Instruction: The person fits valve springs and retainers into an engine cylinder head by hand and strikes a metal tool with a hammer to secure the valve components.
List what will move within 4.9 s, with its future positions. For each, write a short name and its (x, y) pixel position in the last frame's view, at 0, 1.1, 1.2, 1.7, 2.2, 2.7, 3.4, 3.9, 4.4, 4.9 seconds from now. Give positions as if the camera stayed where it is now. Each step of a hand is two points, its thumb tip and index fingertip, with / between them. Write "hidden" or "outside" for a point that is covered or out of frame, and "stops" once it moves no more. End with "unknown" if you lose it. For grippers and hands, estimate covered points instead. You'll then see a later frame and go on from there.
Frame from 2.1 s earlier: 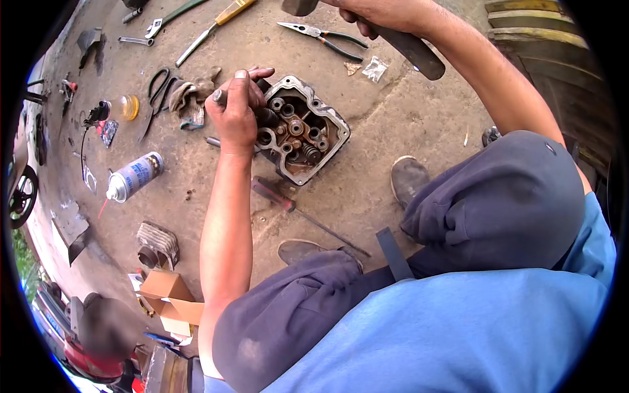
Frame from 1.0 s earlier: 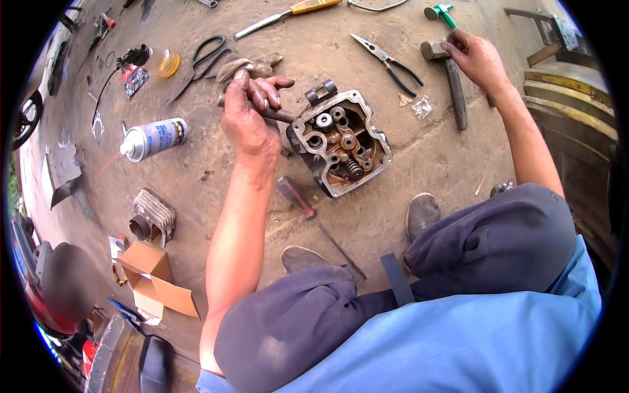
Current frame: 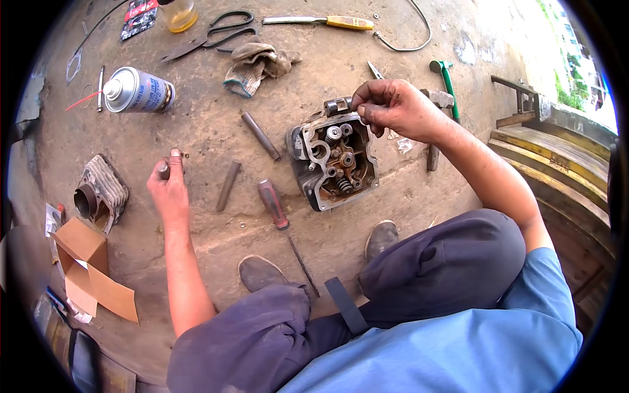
small sledge hammer with dark handle: (439, 113) (439, 113) (439, 113) (439, 113) (439, 113) (439, 113) (439, 113) (439, 113) (442, 128) (468, 138)
steel valve keeper punch tool: (164, 172) (161, 185) (161, 185) (161, 185) (161, 185) (161, 185) (161, 185) (161, 185) (141, 189) (347, 116)
left hand: (170, 151)/(177, 168) (273, 155)/(265, 145) (324, 158)/(319, 144) (321, 124)/(324, 107) (329, 111)/(324, 99) (280, 121)/(281, 100) (224, 136)/(226, 123) (146, 172)/(145, 169) (142, 171)/(138, 167) (347, 63)/(333, 100)
right hand: (358, 110)/(356, 111) (338, 132)/(339, 139) (335, 135)/(336, 141) (332, 106)/(331, 115) (342, 101)/(329, 94) (379, 65)/(378, 59) (360, 96)/(358, 91) (446, 85)/(448, 88) (424, 113)/(427, 116) (433, 108)/(433, 114)

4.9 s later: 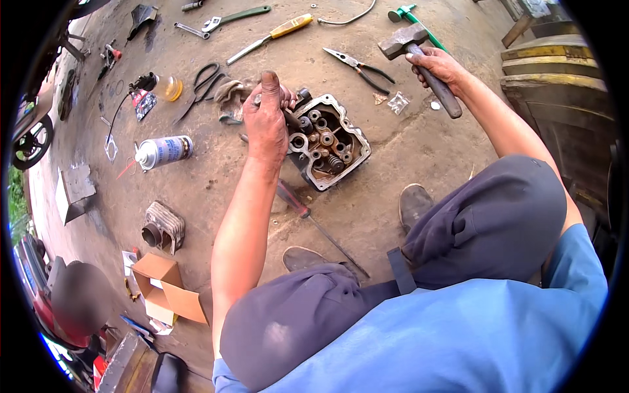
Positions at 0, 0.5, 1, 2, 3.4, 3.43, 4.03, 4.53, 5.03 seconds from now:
small sledge hammer with dark handle: (423, 67) (399, 38) (306, 46) (430, 64) (413, 56) stops
steel valve keeper punch tool: (277, 110) (292, 107) (293, 101) (193, 175) hidden hidden (223, 206) stops
large outer valve spring: (308, 129) (308, 129) (308, 129) (308, 129) (308, 129) (308, 129) hidden hidden (303, 112)
left hand: (266, 72)/(279, 101) (300, 73)/(309, 99) (306, 75)/(320, 97) (201, 155)/(209, 169) (220, 178)/(204, 172) (223, 177)/(207, 171) (254, 133)/(239, 124) (261, 179)/(254, 176) (260, 178)/(254, 175)
right hand: (407, 57)/(413, 62) (370, 41)/(370, 29) (283, 54)/(285, 40) (414, 52)/(421, 63) (319, 127)/(314, 120) (319, 126)/(314, 119) (249, 120)/(259, 126) (327, 125)/(306, 119) (316, 107)/(302, 98)

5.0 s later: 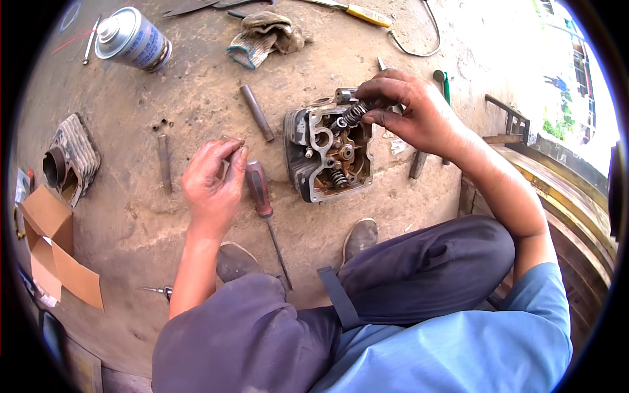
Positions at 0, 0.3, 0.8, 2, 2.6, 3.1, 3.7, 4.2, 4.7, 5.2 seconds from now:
large outer valve spring: (355, 113) (378, 117) (396, 131) (415, 125) (427, 127) (405, 128) (353, 114) (340, 126) stops
small inner valve spring: (340, 124) (340, 124) (339, 125) (324, 117) (325, 123) (328, 124) hidden hidden hidden hidden
left hand: (244, 152)/(238, 144) (253, 160)/(256, 148) (336, 137)/(332, 121) (317, 119)/(310, 106) (316, 129)/(315, 114) (323, 137)/(321, 118) (280, 130)/(277, 117) (252, 135)/(250, 126) (258, 136)/(258, 127) (268, 156)/(273, 145)
right hand: (371, 117)/(362, 97) (388, 123)/(381, 102) (405, 139)/(398, 116) (422, 134)/(413, 113) (433, 134)/(423, 119) (410, 137)/(404, 114) (361, 124)/(355, 101) (349, 137)/(339, 116) (345, 129)/(344, 116) (348, 129)/(348, 113)

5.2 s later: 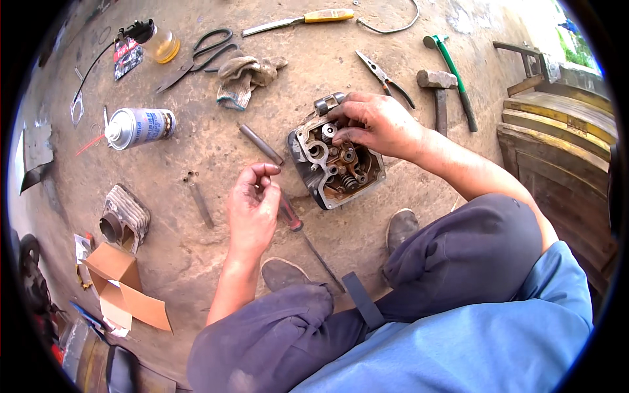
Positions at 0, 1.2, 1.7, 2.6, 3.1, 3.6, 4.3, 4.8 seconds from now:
left hand: (277, 181)/(277, 171) (303, 161)/(328, 136) (335, 180)/(339, 132) (342, 192)/(345, 184) (332, 187)/(342, 174) (314, 155)/(313, 145) (295, 155)/(293, 148) (294, 158)/(294, 151)
right hand: (341, 136)/(337, 120) (367, 150)/(364, 135) (358, 161)/(356, 149) (355, 173)/(341, 179) (345, 171)/(338, 178) (347, 136)/(345, 126) (338, 130)/(337, 121) (337, 125)/(336, 114)

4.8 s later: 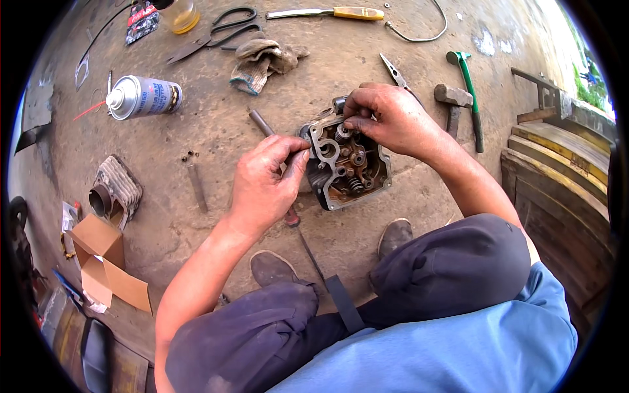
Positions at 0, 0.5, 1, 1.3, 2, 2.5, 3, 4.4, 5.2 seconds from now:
left hand: (304, 154)/(304, 146) (309, 162)/(310, 154) (304, 165)/(306, 157) (304, 167)/(306, 157) (308, 164)/(309, 156) (299, 158)/(299, 150) (293, 156)/(293, 148) (319, 151)/(338, 130) (322, 161)/(339, 135)
right hand: (352, 125)/(352, 113) (353, 122)/(354, 113) (386, 67)/(388, 62) (375, 83)/(373, 76) (363, 123)/(355, 113) (363, 138)/(353, 126) (358, 151)/(348, 123) (364, 153)/(355, 127) (361, 148)/(352, 129)

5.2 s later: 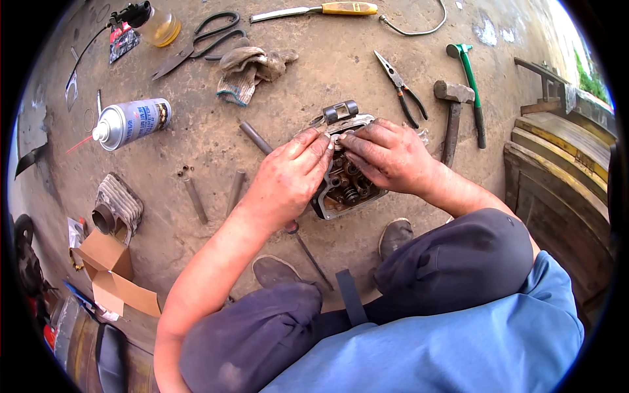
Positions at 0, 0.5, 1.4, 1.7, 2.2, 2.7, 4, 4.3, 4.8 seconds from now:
steel valve keeper punch tool: (196, 200) (196, 200) (196, 200) (196, 200) (196, 200) (196, 200) (336, 131) (341, 133) (342, 132)
left hand: (315, 172)/(332, 145) (315, 175)/(331, 146) (315, 170)/(331, 144) (315, 170)/(332, 143) (177, 146)/(175, 134) (189, 200)/(186, 195) (327, 59)/(327, 94) (327, 58)/(316, 105) (334, 56)/(322, 98)
right hand: (355, 158)/(345, 139) (357, 165)/(343, 144) (358, 151)/(344, 134) (360, 156)/(345, 139) (365, 150)/(349, 135) (371, 146)/(366, 124) (446, 187)/(442, 184) (442, 189)/(437, 183) (443, 189)/(435, 182)

